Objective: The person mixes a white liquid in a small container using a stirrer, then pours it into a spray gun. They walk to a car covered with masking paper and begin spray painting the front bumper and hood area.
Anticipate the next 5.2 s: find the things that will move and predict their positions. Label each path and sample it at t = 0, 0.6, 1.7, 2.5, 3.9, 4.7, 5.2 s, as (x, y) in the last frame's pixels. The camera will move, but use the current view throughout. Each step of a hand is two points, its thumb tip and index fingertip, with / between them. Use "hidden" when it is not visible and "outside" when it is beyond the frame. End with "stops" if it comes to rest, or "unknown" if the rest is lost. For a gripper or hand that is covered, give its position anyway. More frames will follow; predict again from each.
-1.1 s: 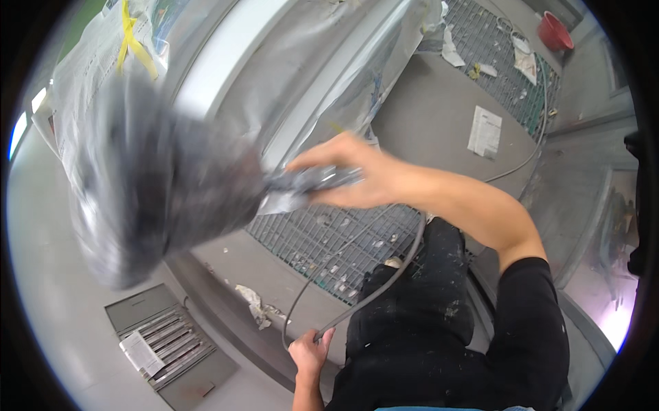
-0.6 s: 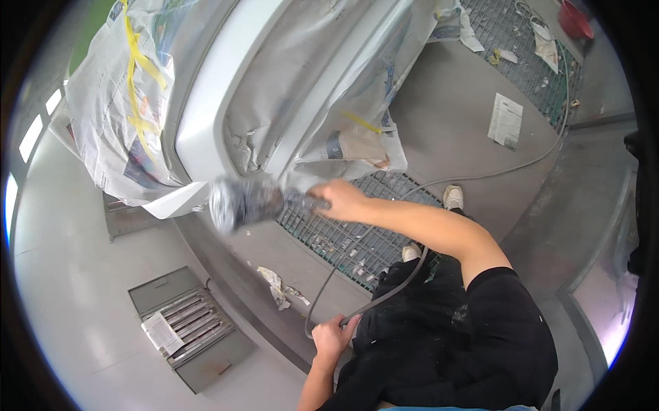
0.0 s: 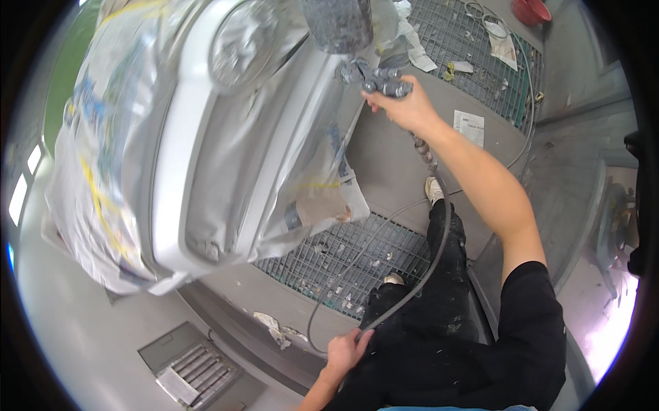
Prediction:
gray paint spray gun with cup: (362, 64) outside (268, 269) outside outside hidden outside
gray air hose: (402, 302) (450, 185) (372, 335) (489, 191) (502, 22) outside (444, 22)
left hand: (372, 332)/(359, 340) (432, 223)/(423, 234) (348, 356)/(342, 360) (443, 252)/(431, 267) (505, 49)/(508, 68) outside/(472, 5) (472, 42)/(478, 50)
right hand: (365, 95)/(371, 104) outside (303, 276)/(290, 265) outside outside outside outside

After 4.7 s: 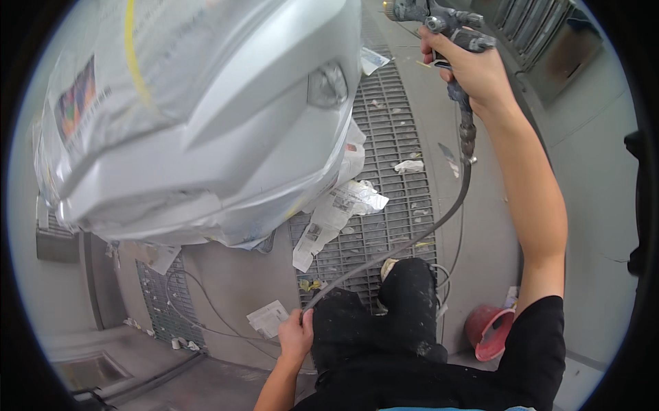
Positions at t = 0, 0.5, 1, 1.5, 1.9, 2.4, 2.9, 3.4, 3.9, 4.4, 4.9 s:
gray paint spray gun with cup: (438, 21) (241, 219) (428, 102) (386, 158) (319, 193) (409, 141) (344, 187) (417, 110) (375, 157) (355, 183) (385, 140)
gray air hose: (366, 266) (321, 275) (345, 246) (339, 266) (334, 276) (341, 267) (337, 282) (351, 249) (334, 270) (282, 288) (289, 267)
left hand: (310, 311)/(304, 321) (302, 314)/(299, 321) (313, 293)/(310, 299) (310, 307)/(306, 314) (311, 314)/(308, 321) (315, 307)/(313, 312) (311, 314)/(307, 321) (327, 292)/(324, 298) (311, 310)/(308, 318) (261, 325)/(263, 333) (269, 318)/(268, 321)
right hand: (421, 31)/(425, 40) (240, 229)/(254, 226) (410, 109)/(411, 112) (366, 165)/(367, 162) (319, 210)/(323, 206) (392, 137)/(393, 142) (350, 206)/(351, 206) (404, 118)/(404, 123) (369, 178)/(367, 177) (336, 202)/(338, 202) (364, 153)/(360, 156)

